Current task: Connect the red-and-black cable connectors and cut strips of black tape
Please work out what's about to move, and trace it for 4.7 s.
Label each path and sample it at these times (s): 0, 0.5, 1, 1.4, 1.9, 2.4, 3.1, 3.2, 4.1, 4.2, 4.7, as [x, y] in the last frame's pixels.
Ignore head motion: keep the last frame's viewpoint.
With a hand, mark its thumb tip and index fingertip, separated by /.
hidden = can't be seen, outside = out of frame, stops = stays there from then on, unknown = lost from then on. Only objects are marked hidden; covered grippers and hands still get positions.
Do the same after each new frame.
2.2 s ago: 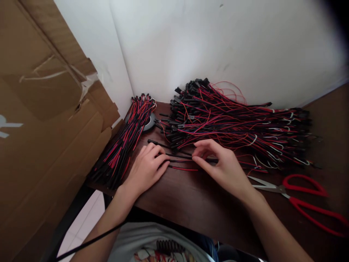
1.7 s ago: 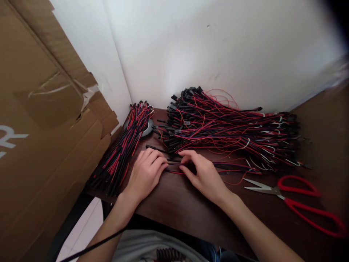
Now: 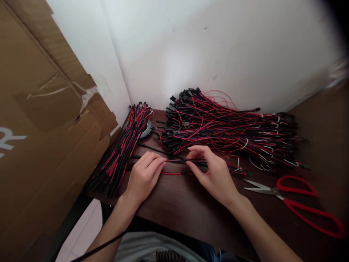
left hand: [164, 163]/[168, 162] [169, 169]/[172, 168] [168, 166]/[172, 167] [166, 165]/[170, 164] [167, 167]/[172, 165] [169, 168]/[172, 166] [169, 167]/[171, 167] [169, 167]/[171, 167] [165, 165]/[169, 164] stops
right hand: [190, 161]/[188, 150] [180, 167]/[177, 158] [186, 166]/[188, 156] [190, 163]/[192, 155] [188, 166]/[188, 155] [188, 164]/[187, 157] [185, 166]/[182, 158] [185, 165]/[182, 157] [187, 161]/[189, 154] [186, 161]/[189, 154] [188, 161]/[189, 148]

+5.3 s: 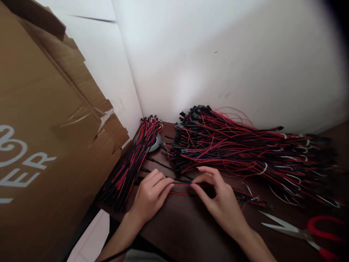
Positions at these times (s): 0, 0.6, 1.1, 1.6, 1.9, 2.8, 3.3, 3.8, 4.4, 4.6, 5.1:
red-and-black cable harness: [189, 183] [186, 183] [194, 181] [194, 182] [196, 182] [196, 182] [192, 182] [194, 182] [194, 184] stops
left hand: [171, 183]/[175, 182] [174, 183]/[177, 182] [188, 181]/[191, 179] [188, 183]/[192, 181] [186, 180]/[191, 179] [182, 177]/[185, 175] [188, 182]/[190, 180] [183, 178]/[184, 178] [188, 182]/[188, 181] [188, 182]/[188, 181] [190, 182]/[193, 179]
right hand: [194, 183]/[196, 170] [192, 186]/[193, 172] [197, 182]/[204, 168] [199, 182]/[205, 169] [202, 181]/[206, 168] [205, 179]/[211, 167] [197, 184]/[201, 172] [200, 180]/[207, 170] [199, 183]/[202, 169] stops

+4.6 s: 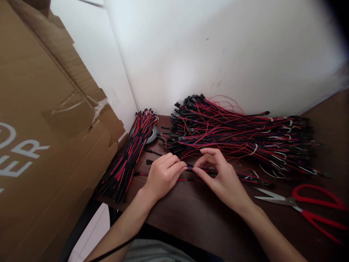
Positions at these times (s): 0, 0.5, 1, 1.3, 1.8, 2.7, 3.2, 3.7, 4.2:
right hand: [195, 167]/[198, 154] [195, 166]/[199, 155] [194, 166]/[198, 154] [193, 167]/[197, 155] [192, 167]/[197, 155] [194, 164]/[198, 153] [196, 163]/[201, 153] [192, 165]/[196, 155] [196, 163]/[205, 151]

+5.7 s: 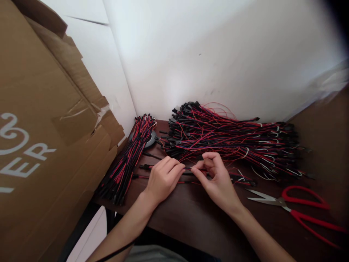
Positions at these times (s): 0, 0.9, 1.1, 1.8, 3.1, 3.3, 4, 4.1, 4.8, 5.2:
red-and-black cable harness: [189, 170] [195, 161] [194, 162] [193, 170] [180, 184] [179, 185] [183, 182] stops
strip of black tape: hidden [212, 150] [211, 150] [205, 155] [181, 169] [180, 170] [183, 167] [183, 167] [184, 169] [187, 170]
left hand: [184, 169]/[186, 167] [156, 150]/[153, 144] [152, 148]/[151, 145] [152, 159]/[152, 155] [135, 179]/[138, 177] [134, 179]/[137, 177] [139, 180]/[142, 176] stops
right hand: [193, 166]/[201, 158] [201, 160]/[213, 152] [200, 161]/[212, 152] [199, 166]/[206, 157] [185, 182]/[182, 171] [185, 182]/[181, 172] [188, 181]/[183, 169] [189, 181]/[184, 169] [188, 180]/[186, 171] [188, 180]/[189, 172]

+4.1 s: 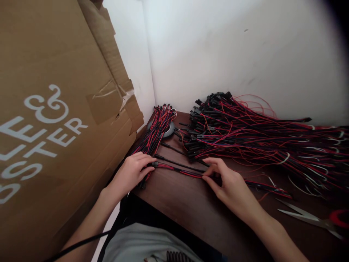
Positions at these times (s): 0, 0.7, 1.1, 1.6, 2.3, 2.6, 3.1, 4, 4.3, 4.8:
red-and-black cable harness: [200, 175] [199, 175] [200, 175] [200, 175] [208, 170] [211, 169] [212, 171] [211, 170] [212, 169] [212, 168]
strip of black tape: [201, 160] [202, 162] [206, 164] [204, 161] [218, 156] [222, 154] [220, 155] [217, 156] [220, 154] [229, 156]
left hand: [154, 166]/[158, 162] [154, 165]/[157, 163] [154, 164]/[157, 163] [177, 169]/[178, 161] [184, 162]/[185, 164] [207, 168]/[208, 167] [209, 170]/[212, 171] [209, 170]/[211, 172] [211, 170]/[214, 170] [215, 174]/[209, 169]
right hand: [206, 175]/[202, 162] [205, 175]/[204, 165] [205, 174]/[207, 166] [205, 173]/[206, 164] [212, 167]/[220, 157] [213, 167]/[224, 156] [213, 169]/[221, 157] [212, 169]/[217, 158] [211, 166]/[221, 157] [214, 164]/[229, 158]

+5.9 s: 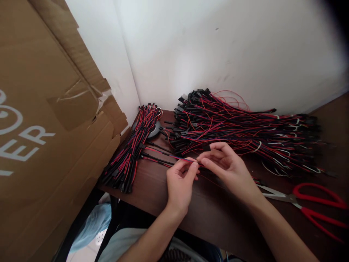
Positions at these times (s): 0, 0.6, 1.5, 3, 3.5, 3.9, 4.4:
strip of black tape: [208, 148] [201, 161] [200, 163] [201, 162] [199, 161] [198, 160] [197, 159]
right hand: [202, 159]/[209, 152] [201, 163]/[202, 167] [202, 165]/[204, 169] [204, 165]/[206, 170] [201, 164]/[203, 167] [202, 163]/[201, 153] [203, 160]/[200, 159]

